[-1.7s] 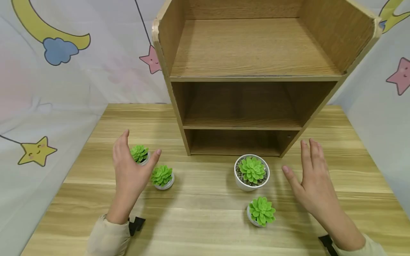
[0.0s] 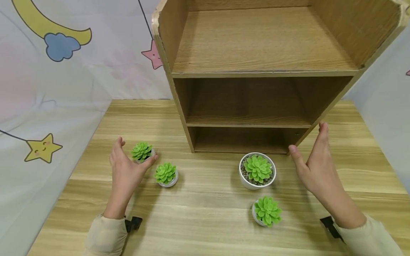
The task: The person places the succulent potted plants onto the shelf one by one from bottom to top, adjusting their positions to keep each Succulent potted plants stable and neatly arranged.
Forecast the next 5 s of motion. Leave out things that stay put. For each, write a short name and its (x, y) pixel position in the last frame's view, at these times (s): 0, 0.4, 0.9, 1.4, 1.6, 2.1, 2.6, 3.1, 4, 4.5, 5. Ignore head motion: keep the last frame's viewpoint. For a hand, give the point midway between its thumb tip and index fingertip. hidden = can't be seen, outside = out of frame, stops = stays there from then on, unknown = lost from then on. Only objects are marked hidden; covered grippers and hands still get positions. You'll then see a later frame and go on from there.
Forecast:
left hand: (137, 146) (138, 147) (137, 148) (139, 149) (139, 149) (141, 150) (142, 152) stops
right hand: (302, 134) (302, 128) (303, 123) (304, 117) (305, 114) (304, 112) (305, 112) stops

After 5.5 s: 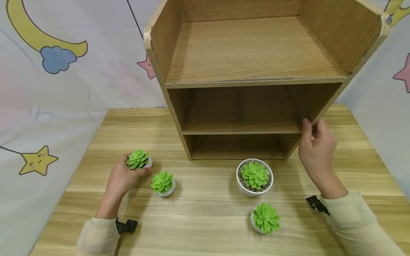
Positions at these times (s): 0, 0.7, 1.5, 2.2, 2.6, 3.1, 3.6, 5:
small green succulent in white pot: (139, 160) (141, 159) (143, 158) (148, 158) (148, 158) (149, 159) (152, 158) (161, 160)
left hand: (140, 161) (142, 160) (144, 159) (149, 158) (149, 158) (150, 159) (154, 159) (164, 162)

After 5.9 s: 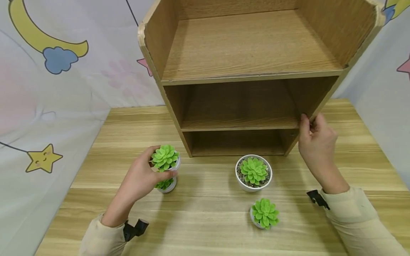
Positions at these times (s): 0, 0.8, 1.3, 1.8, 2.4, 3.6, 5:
small green succulent in white pot: (166, 159) (173, 160) (178, 162) (188, 160) (193, 159) (198, 157) (202, 153)
left hand: (168, 159) (174, 160) (180, 162) (188, 162) (193, 160) (197, 160) (200, 155)

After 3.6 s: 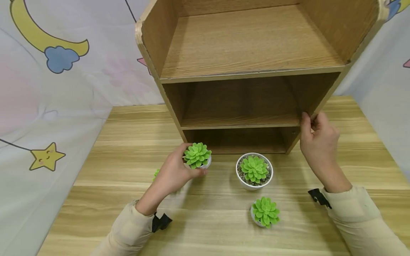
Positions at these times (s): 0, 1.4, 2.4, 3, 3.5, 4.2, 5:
small green succulent in white pot: (198, 156) (202, 152) (203, 149) (204, 148) (204, 147) (207, 146) (211, 145)
left hand: (197, 158) (200, 153) (202, 151) (202, 150) (203, 149) (206, 148) (208, 147)

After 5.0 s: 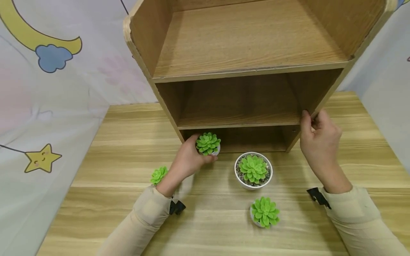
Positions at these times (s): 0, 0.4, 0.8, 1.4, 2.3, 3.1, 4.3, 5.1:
left hand: (206, 146) (206, 145) (208, 144) (210, 142) (211, 142) (210, 143) (210, 138) unknown

